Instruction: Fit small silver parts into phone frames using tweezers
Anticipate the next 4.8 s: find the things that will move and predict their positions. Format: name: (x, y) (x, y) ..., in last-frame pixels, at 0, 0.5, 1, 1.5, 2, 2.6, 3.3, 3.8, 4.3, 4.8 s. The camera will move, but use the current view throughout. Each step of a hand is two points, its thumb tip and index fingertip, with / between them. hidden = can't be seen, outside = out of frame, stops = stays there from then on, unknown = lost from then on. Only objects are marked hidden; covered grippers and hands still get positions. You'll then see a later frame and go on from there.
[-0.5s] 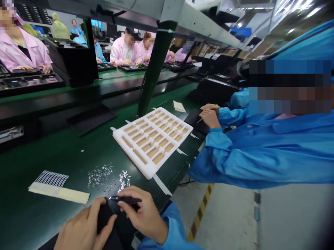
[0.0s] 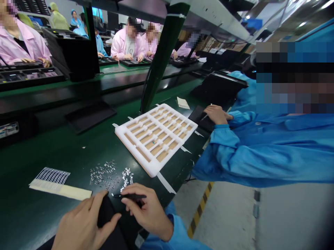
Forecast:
black tweezers: (131, 197) (131, 188) (134, 188) (139, 193) (132, 184) (142, 189) (142, 184) (135, 181) (138, 190) (143, 183)
left hand: (113, 210)/(106, 195) (114, 213)/(111, 193) (114, 211)/(112, 190) (115, 212)/(111, 191) (114, 210)/(116, 191) (115, 211)/(116, 190) (115, 209)/(116, 188) stops
right hand: (122, 198)/(119, 197) (120, 190)/(120, 190) (125, 189)/(125, 189) (129, 197)/(127, 195) (120, 186)/(124, 187) (133, 190)/(130, 188) (131, 185)/(130, 186) (124, 182)/(127, 183) (130, 190)/(127, 189) (131, 184)/(131, 187)

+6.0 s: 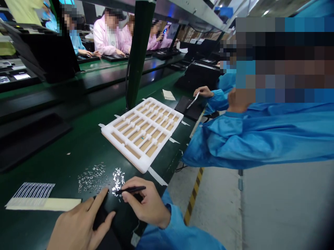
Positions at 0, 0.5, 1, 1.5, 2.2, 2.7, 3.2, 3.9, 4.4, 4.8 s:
black tweezers: (131, 190) (128, 185) (132, 185) (132, 189) (127, 184) (134, 191) (134, 194) (129, 188) (136, 199) (136, 197)
left hand: (109, 211)/(106, 189) (105, 211)/(110, 192) (102, 213)/(112, 196) (107, 215)/(111, 193) (105, 212)/(111, 195) (105, 211)/(111, 192) (109, 213)/(110, 190) (111, 218)/(114, 198) (110, 219)/(113, 200) (110, 220)/(105, 207)
right hand: (123, 194)/(120, 191) (117, 191)/(119, 190) (120, 190)/(122, 188) (123, 194)/(121, 192) (114, 189)/(118, 187) (124, 195)/(124, 193) (127, 198)/(123, 196) (119, 194)/(121, 192) (130, 202)/(124, 200) (129, 201)/(124, 199)

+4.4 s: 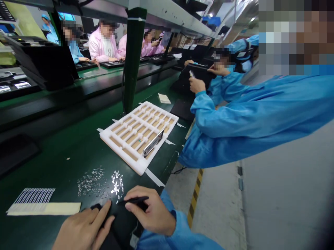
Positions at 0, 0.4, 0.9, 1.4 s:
left hand: (109, 221)/(112, 202) (109, 221)/(104, 210) (109, 222)/(102, 206) (109, 220)/(103, 206)

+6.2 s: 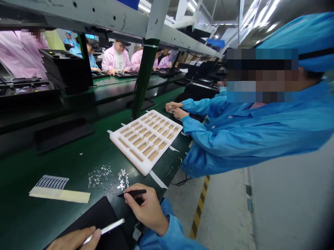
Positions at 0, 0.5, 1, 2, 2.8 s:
black tweezers: (133, 193) (132, 192) (137, 204) (117, 217) (118, 224)
right hand: (126, 194)/(123, 194) (123, 194)/(122, 194) (127, 208)/(126, 207) (108, 223)/(104, 224) (108, 230)/(102, 226)

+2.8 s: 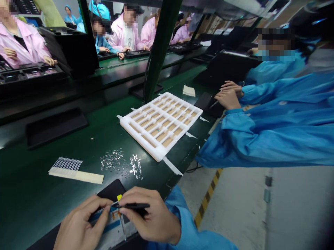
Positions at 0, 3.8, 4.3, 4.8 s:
black tweezers: (133, 206) (166, 189) (153, 186) (152, 184)
right hand: (122, 210)/(116, 207) (163, 183)/(146, 186) (164, 177)/(142, 182) (163, 176)/(140, 180)

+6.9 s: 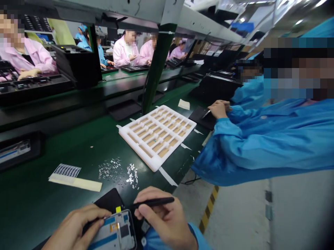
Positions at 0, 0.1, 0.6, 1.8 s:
black tweezers: (150, 203) (138, 210) (129, 209) (131, 220)
right hand: (139, 205)/(136, 204) (130, 215)/(125, 212) (121, 214)/(116, 214) (120, 221)/(113, 217)

